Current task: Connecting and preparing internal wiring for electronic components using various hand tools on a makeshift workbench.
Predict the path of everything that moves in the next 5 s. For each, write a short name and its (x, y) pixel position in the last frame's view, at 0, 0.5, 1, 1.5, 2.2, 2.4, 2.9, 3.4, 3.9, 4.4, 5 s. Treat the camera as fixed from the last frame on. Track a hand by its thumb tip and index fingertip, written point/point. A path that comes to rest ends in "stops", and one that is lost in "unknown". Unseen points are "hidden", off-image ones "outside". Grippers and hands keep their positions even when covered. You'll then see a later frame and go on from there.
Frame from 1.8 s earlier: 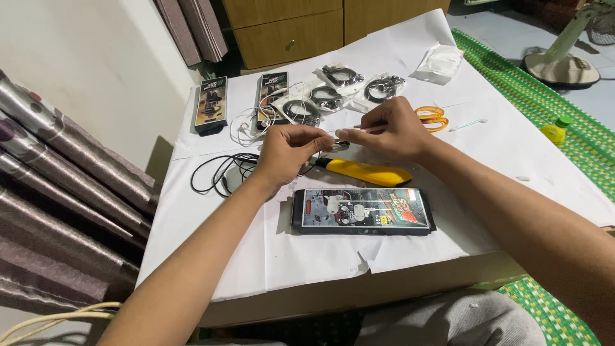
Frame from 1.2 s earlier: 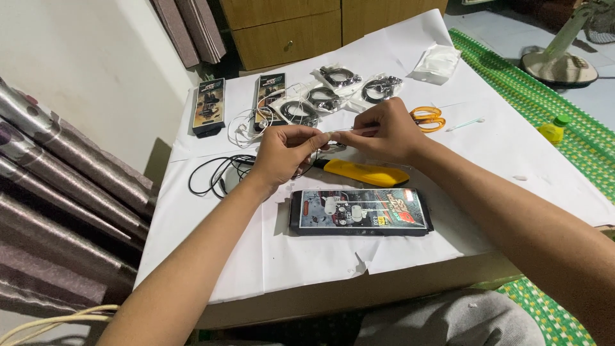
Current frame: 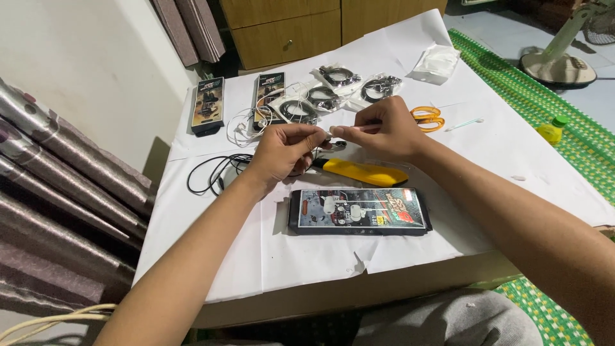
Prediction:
left hand: (325, 135)/(324, 133) (326, 139)/(323, 137) (325, 141)/(323, 135) (326, 138)/(323, 130) (325, 129)/(321, 120) (320, 126)/(315, 121) (320, 123)/(317, 126) (324, 130)/(322, 124) (321, 129)/(321, 125) (328, 138)/(321, 120) (326, 144)/(324, 130)

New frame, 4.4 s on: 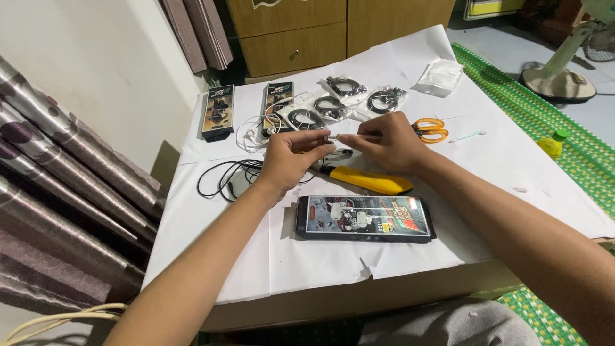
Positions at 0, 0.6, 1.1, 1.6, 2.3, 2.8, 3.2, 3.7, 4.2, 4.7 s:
thin pink stick tool: (365, 138) (359, 144) (354, 144) (358, 149) (355, 153) (350, 155) stops
left hand: (334, 146)/(328, 130) (333, 153)/(331, 140) (329, 151)/(326, 142) (327, 152)/(327, 142) (325, 144)/(326, 142) (320, 141)/(323, 141) stops
right hand: (345, 139)/(359, 154) (348, 145)/(361, 153) (346, 144)/(364, 151) (345, 146)/(362, 154) (342, 148)/(359, 159) (457, 93)/(524, 52) (493, 100)/(537, 77) (556, 99)/(571, 87) (558, 94)/(565, 90) (516, 104)/(520, 111)

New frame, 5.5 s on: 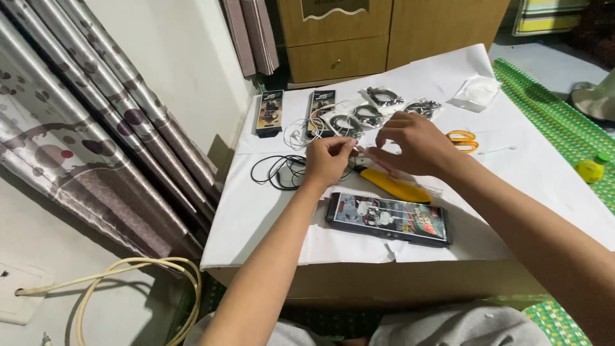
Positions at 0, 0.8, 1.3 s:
thin pink stick tool: (376, 160) (376, 148) (382, 145)

